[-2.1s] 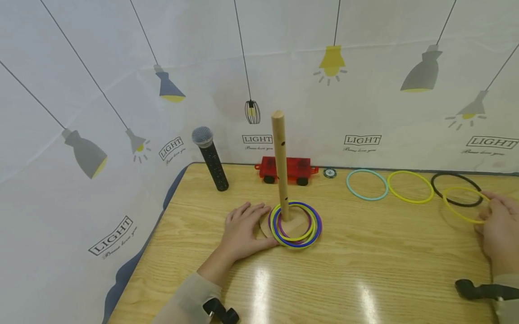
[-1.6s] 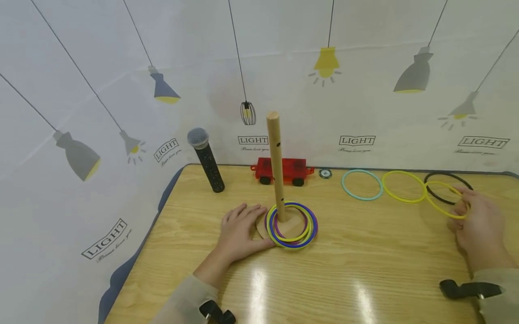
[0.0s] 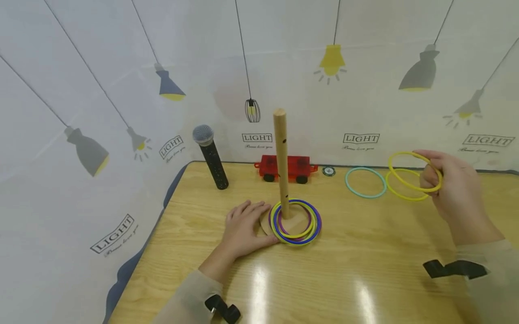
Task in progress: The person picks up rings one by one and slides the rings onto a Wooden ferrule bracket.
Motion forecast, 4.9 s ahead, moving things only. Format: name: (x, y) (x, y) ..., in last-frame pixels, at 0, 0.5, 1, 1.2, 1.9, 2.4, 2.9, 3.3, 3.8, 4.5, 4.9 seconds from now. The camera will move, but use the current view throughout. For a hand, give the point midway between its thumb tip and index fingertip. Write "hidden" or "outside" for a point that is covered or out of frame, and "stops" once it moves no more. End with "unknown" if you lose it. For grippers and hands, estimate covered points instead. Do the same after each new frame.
golden yellow ring: (415, 172) (383, 166) (345, 153) (335, 150) (315, 117) (302, 122) (291, 151) (292, 183) (293, 204) (294, 218) (294, 220)
right hand: (414, 154) (383, 146) (348, 135) (338, 131) (320, 102) (305, 109) (295, 137) (295, 165) (296, 183) (295, 197) (302, 203)

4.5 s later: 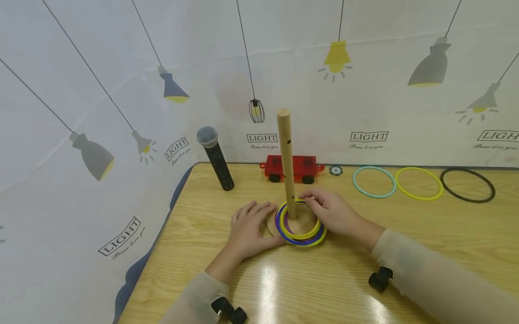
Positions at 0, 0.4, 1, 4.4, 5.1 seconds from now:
black ring: (468, 184) (468, 184) (468, 184) hidden (479, 199)
right hand: (301, 197) (308, 204) (353, 195) unknown

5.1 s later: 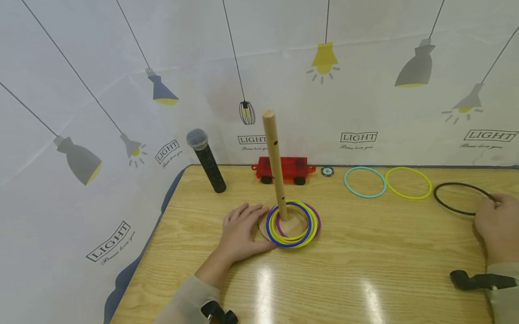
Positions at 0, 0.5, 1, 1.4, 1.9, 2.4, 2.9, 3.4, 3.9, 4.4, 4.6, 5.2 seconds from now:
black ring: (465, 198) (464, 193) (449, 194) (416, 199) (393, 201) (383, 199) (367, 191) (362, 166) (348, 143) (315, 127) (304, 127) (286, 130)
right hand: (488, 199) (484, 194) (466, 191) (432, 191) (407, 191) (396, 186) (380, 174) (376, 150) (363, 125) (333, 105) (322, 105) (305, 109)

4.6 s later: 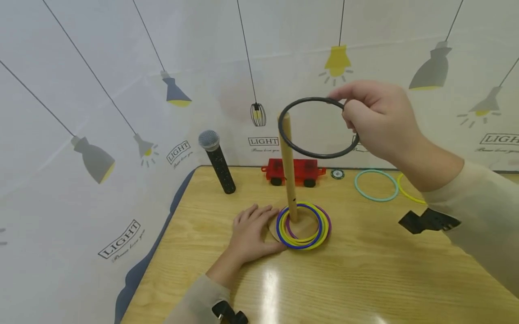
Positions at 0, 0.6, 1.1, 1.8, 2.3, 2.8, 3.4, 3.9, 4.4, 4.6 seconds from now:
black ring: (319, 128) (301, 131) (297, 138) (296, 175) (296, 199) (299, 215) (302, 220) (292, 226) stops
right hand: (337, 107) (320, 110) (314, 119) (308, 155) (307, 179) (308, 195) (309, 201) (311, 202) (352, 187) (391, 180)

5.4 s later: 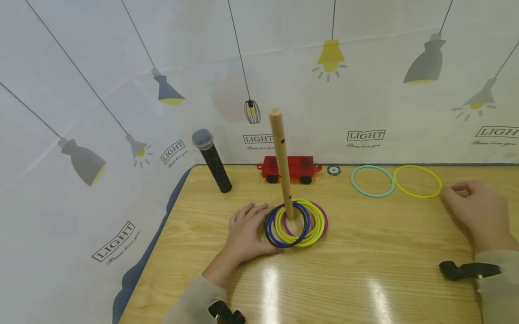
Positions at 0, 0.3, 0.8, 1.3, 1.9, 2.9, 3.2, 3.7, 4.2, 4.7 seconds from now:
neon yellow ring: (418, 181) (420, 183) (432, 208) (430, 209) (423, 203) (425, 195) (424, 197) (395, 211) (369, 209) (358, 195)
right hand: (443, 188) (438, 191) (440, 200) (437, 198) (434, 205) (435, 181) (430, 183) (400, 190) (374, 190) (364, 175)

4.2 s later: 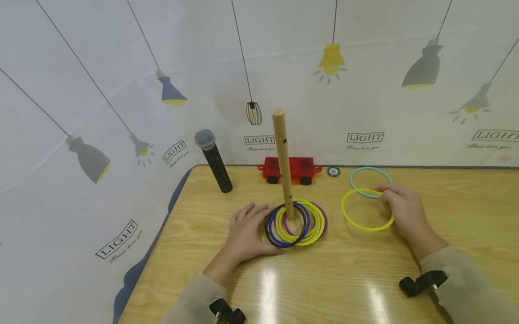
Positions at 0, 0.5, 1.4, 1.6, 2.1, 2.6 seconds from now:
neon yellow ring: (368, 209) (359, 195) (345, 168) (346, 158) (332, 135) (319, 118)
right hand: (373, 191) (363, 176) (349, 148) (351, 138) (341, 115) (330, 98)

